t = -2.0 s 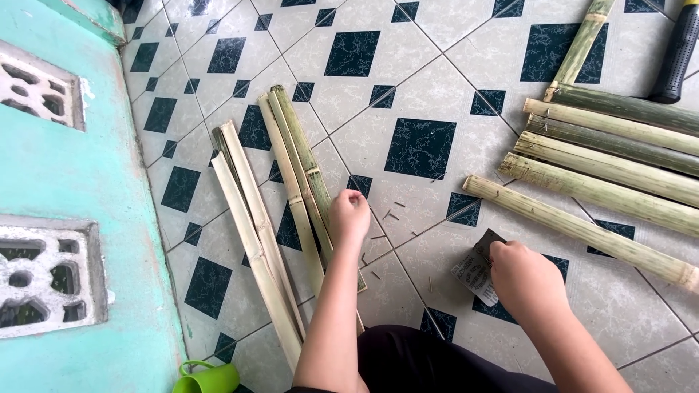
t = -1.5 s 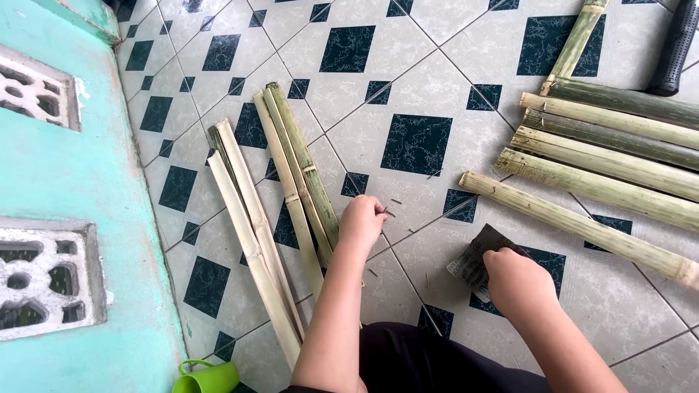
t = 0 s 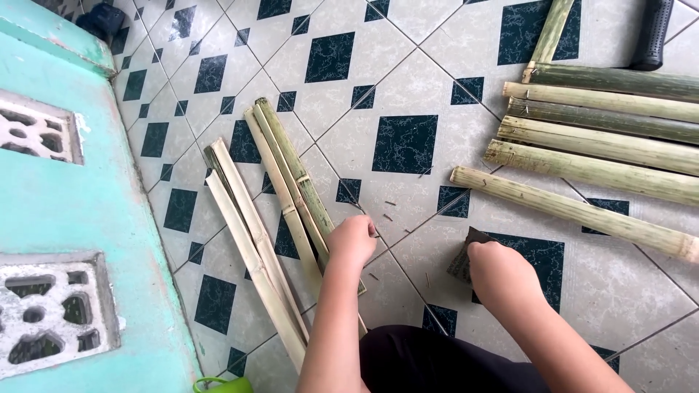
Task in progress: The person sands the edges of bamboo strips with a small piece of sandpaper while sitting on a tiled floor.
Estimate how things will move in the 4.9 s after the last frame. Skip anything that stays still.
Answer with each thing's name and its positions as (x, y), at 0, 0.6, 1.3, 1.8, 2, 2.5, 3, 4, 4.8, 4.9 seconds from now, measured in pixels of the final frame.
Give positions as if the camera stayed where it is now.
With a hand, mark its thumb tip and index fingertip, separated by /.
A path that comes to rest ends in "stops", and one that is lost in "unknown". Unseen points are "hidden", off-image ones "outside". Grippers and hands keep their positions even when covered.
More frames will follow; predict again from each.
small dark plastic bag of nails: (465, 257) (464, 254) (495, 247) (465, 251) (466, 253) (463, 253) (463, 253) (483, 270) (476, 263) (477, 262)
left hand: (368, 237)/(373, 236) (381, 234)/(377, 233) (436, 251)/(436, 240) (380, 279)/(369, 288) (376, 273)/(370, 285) (374, 263)/(378, 262) (379, 247)/(380, 245) (462, 258)/(471, 261) (389, 207)/(391, 199) (389, 206)/(392, 204)
right hand: (486, 272)/(481, 268) (467, 262)/(469, 255) (452, 260)/(447, 251) (492, 275)/(492, 275) (493, 273)/(495, 274) (477, 266)/(482, 270) (475, 264)/(480, 266) (481, 218)/(484, 223) stops

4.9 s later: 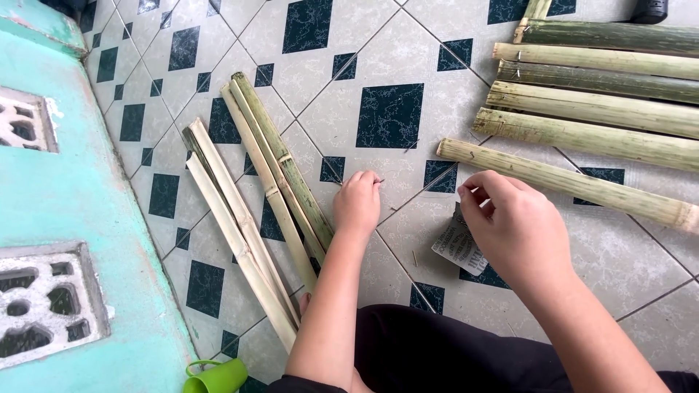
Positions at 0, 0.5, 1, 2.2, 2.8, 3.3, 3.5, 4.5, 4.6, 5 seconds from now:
small dark plastic bag of nails: (460, 243) (461, 244) (463, 244) (462, 260) (464, 253) (464, 248) stops
left hand: (375, 185)/(377, 183) (384, 182)/(382, 180) (404, 165)/(398, 159) (440, 205)/(447, 206) (392, 199)/(388, 200) (399, 195)/(396, 198) (410, 200)/(411, 199) (379, 209)/(383, 206) (380, 206)/(382, 205) (380, 203)/(376, 203)
right hand: (465, 193)/(467, 201) (468, 199)/(468, 190) (476, 184)/(477, 183) (449, 232)/(448, 224) (475, 202)/(469, 188) (482, 197)/(474, 180) (482, 197)/(475, 180) (486, 189)/(480, 168) stops

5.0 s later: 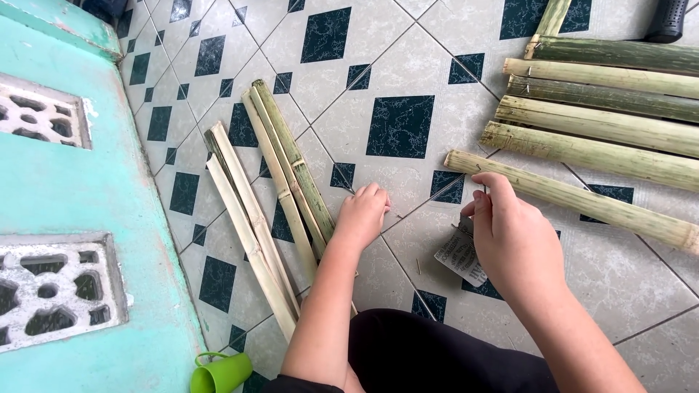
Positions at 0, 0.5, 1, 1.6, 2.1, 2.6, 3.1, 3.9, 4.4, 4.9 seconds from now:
left hand: (387, 209)/(384, 209) (397, 214)/(399, 210) (398, 219)/(403, 217) (403, 199)/(412, 188) (398, 188)/(416, 192) (407, 188)/(430, 198) (391, 199)/(387, 214) (346, 239)/(345, 236) stops

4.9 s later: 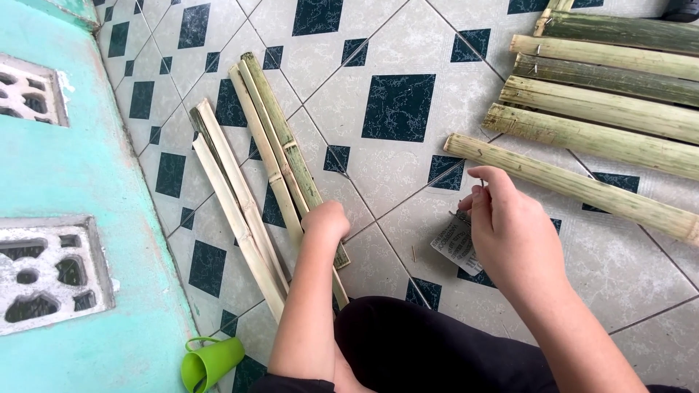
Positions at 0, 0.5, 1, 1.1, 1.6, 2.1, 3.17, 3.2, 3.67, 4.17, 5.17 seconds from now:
small dark plastic bag of nails: (457, 242) (460, 239) (455, 242) (454, 243) (448, 247) (447, 249) (441, 248) (441, 249) (442, 250) (442, 248) hidden
small metal nail: hidden (381, 201) (366, 176) (359, 175) hidden hidden hidden hidden hidden hidden hidden
left hand: (340, 232)/(338, 229) (374, 199)/(377, 207) (364, 168)/(361, 187) (357, 162)/(350, 181) (345, 152)/(340, 165) (366, 158)/(364, 161) (325, 162)/(334, 147) (326, 163)/(333, 145) (342, 165)/(357, 139) (356, 157)/(343, 122) (454, 266)/(451, 255)
right hand: (484, 195)/(472, 176) (495, 205)/(504, 217) (477, 225)/(497, 242) (477, 224)/(494, 243) (492, 237)/(485, 246) (490, 236)/(486, 249) (466, 232)/(474, 237) (466, 232)/(474, 237) (468, 235)/(476, 239) (469, 230)/(475, 235) unknown

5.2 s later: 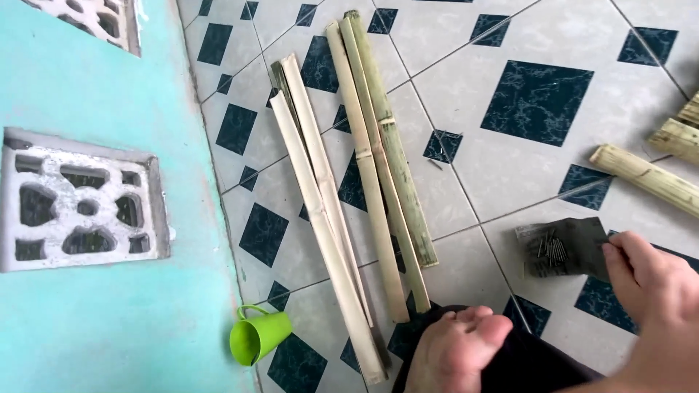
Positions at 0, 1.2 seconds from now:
left hand: (634, 296)/(621, 281) (455, 318)/(441, 325)

